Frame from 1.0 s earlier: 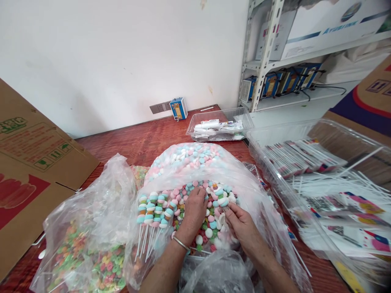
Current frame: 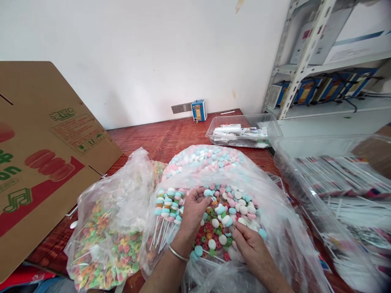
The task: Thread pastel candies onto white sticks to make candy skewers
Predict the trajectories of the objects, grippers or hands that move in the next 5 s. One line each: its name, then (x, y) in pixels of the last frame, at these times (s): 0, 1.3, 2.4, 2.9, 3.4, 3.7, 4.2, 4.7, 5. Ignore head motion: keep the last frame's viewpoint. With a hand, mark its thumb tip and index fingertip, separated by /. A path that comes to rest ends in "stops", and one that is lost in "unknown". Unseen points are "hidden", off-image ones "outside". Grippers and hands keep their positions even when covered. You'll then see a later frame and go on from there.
blue and white candy skewer: (221, 212) (223, 213) (199, 198) (164, 200) (158, 205) stops
blue marshmallow candy: (208, 193) (215, 199) hidden hidden hidden hidden hidden hidden hidden
white skewer stick: hidden hidden hidden (209, 259) (210, 258) (209, 257) (250, 234) (250, 211) (251, 210)
left hand: (213, 196)/(209, 191) (217, 203)/(217, 198) (198, 195)/(199, 189) (167, 195)/(164, 187) (201, 254)/(205, 247) (196, 246)/(199, 243) (211, 269)/(222, 260) (222, 224)/(225, 219) (198, 230)/(200, 229)
right hand: (229, 227)/(231, 240) (227, 224)/(228, 237) (225, 235)/(219, 237) (222, 261)/(220, 263) (221, 264)/(221, 269) (221, 265)/(218, 260) (249, 237)/(242, 233) (252, 214)/(245, 212) (253, 214)/(246, 213)

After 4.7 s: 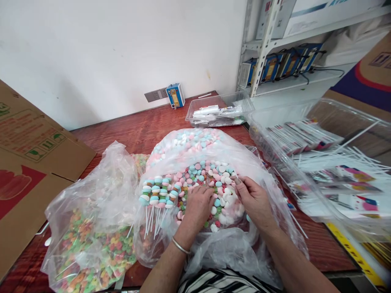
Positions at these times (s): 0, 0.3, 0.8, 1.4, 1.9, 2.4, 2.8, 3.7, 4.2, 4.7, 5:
white skewer stick: (234, 178) (235, 177) (231, 177) (229, 181) (225, 181) (198, 196) (197, 193) (199, 199) (195, 213) (199, 216) (199, 215)
pink marshmallow candy: hidden hidden hidden (211, 185) (190, 190) (183, 208) (184, 210) (185, 207) (183, 201) (189, 204) (192, 208)
left hand: (212, 197)/(214, 192) (190, 208)/(192, 207) (203, 193)/(208, 192) (211, 181)/(212, 180) (192, 189)/(190, 185) (186, 209)/(186, 205) (184, 211)/(184, 205) (185, 207)/(183, 203) (187, 206)/(183, 197) (193, 208)/(189, 202) (197, 212)/(194, 206)
right hand: (235, 180)/(230, 181) (237, 180)/(231, 181) (232, 184)/(226, 180) (231, 184)/(225, 183) (229, 186)/(223, 183) (201, 205)/(200, 207) (193, 205)/(193, 207) (204, 212)/(195, 205) (206, 231)/(194, 211) stops

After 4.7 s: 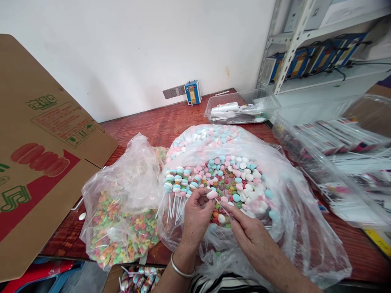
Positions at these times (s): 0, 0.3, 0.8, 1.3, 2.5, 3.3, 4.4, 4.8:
white skewer stick: (222, 207) (221, 206) (231, 198) (233, 203) (233, 206) (231, 209) (239, 204) (240, 207)
pink marshmallow candy: (212, 195) (215, 199) (231, 200) (234, 204) (234, 207) (232, 211) (240, 204) (242, 208)
left hand: (217, 198)/(212, 193) (219, 202)/(217, 197) (213, 204)/(218, 196) (216, 200)/(217, 202) (218, 206)/(220, 207) (221, 199)/(221, 199) (230, 214)/(229, 214) (221, 200)/(222, 201)
right hand: (230, 219)/(216, 201) (229, 219)/(217, 205) (236, 204)/(239, 213) (238, 208)/(241, 217) (240, 212)/(244, 222) (239, 216)/(241, 226) (244, 211)/(242, 216) (246, 215)/(243, 220)

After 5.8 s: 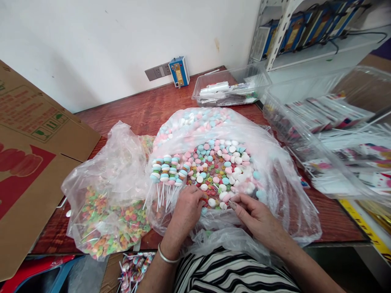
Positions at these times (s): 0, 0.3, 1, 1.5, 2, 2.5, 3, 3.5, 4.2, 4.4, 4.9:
white skewer stick: (225, 197) (223, 200) (215, 193) (218, 191) (235, 164) (235, 163) (233, 163) stops
pink marshmallow candy: (226, 198) (225, 200) (216, 194) (222, 195) (236, 165) (236, 163) (234, 164) stops
green gummy ring: hidden (201, 192) (208, 187) (217, 190) (234, 162) (234, 161) (232, 161) stops
left hand: (202, 198)/(207, 199) (204, 194)/(206, 196) (210, 190)/(208, 189) (216, 193)/(216, 192) (199, 169)/(204, 170) (198, 168)/(202, 169) (204, 165)/(208, 163) (203, 167)/(205, 169) (202, 168)/(205, 167) (199, 178)/(201, 178) (200, 174)/(202, 174)
right hand: (230, 204)/(232, 211) (231, 206)/(232, 214) (226, 207)/(218, 204) (225, 198)/(223, 206) (239, 168)/(236, 175) (240, 168)/(236, 174) (238, 168)/(235, 175) (237, 168)/(232, 172) (237, 169)/(236, 177) stops

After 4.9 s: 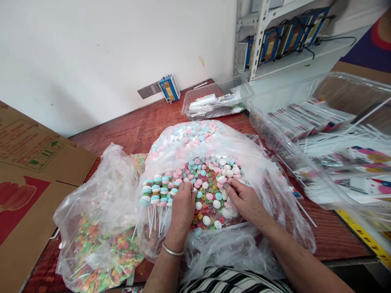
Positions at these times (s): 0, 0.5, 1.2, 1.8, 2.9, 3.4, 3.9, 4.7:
white skewer stick: (221, 180) (221, 180) (219, 181) (218, 180) (219, 182) (208, 214) (206, 220) (204, 224)
pink marshmallow candy: (222, 181) (222, 181) (220, 182) (220, 182) (220, 184) (213, 218) (211, 225) (206, 227)
green gummy ring: (221, 179) (220, 179) (219, 179) (218, 179) (218, 180) (209, 213) (206, 220) (202, 222)
white marshmallow candy: hidden hidden hidden (200, 207) (205, 211) (187, 195) (189, 201) (197, 208)
left hand: (192, 191)/(193, 192) (192, 189)/(193, 190) (193, 201)/(197, 199) (198, 210)/(199, 208) (204, 217)/(206, 214) (185, 195)/(185, 193) (190, 206)/(186, 198) (200, 213)/(197, 208)
right hand: (225, 185)/(228, 194) (225, 186)/(227, 194) (224, 187)/(227, 195) (223, 187)/(224, 195) (223, 188)/(225, 195) (218, 223)/(220, 236) (215, 230)/(217, 243) (207, 230)/(209, 243)

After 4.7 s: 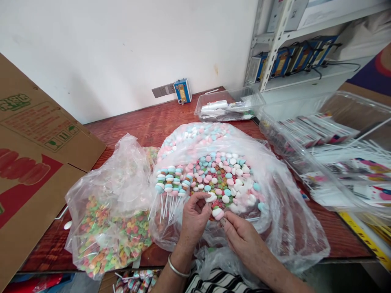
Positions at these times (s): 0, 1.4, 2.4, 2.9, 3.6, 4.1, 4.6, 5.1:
white skewer stick: (218, 212) (230, 202) (230, 204) (229, 206) (233, 203) (236, 198) (234, 202) (229, 210)
pink marshmallow candy: (219, 215) (233, 204) (233, 206) (233, 209) (236, 206) (240, 201) (237, 205) (232, 212)
green gummy ring: (216, 210) (227, 199) (227, 202) (226, 204) (230, 200) (233, 195) (231, 198) (225, 207)
white marshmallow candy: (211, 198) (222, 194) (222, 197) (221, 199) (225, 195) (229, 189) (227, 192) (220, 201)
left hand: (213, 203)/(210, 198) (204, 194)/(208, 192) (209, 196)/(214, 195) (215, 196)/(215, 195) (197, 212)/(198, 216) (201, 204)/(205, 204) (210, 202)/(213, 200) (214, 195)/(212, 196)
right hand: (221, 218)/(221, 230) (238, 208)/(239, 220) (239, 210)/(241, 221) (239, 213)/(242, 226) (243, 212)/(243, 223) (245, 209)/(242, 216) (244, 211)/(243, 221) (239, 217)/(238, 227)

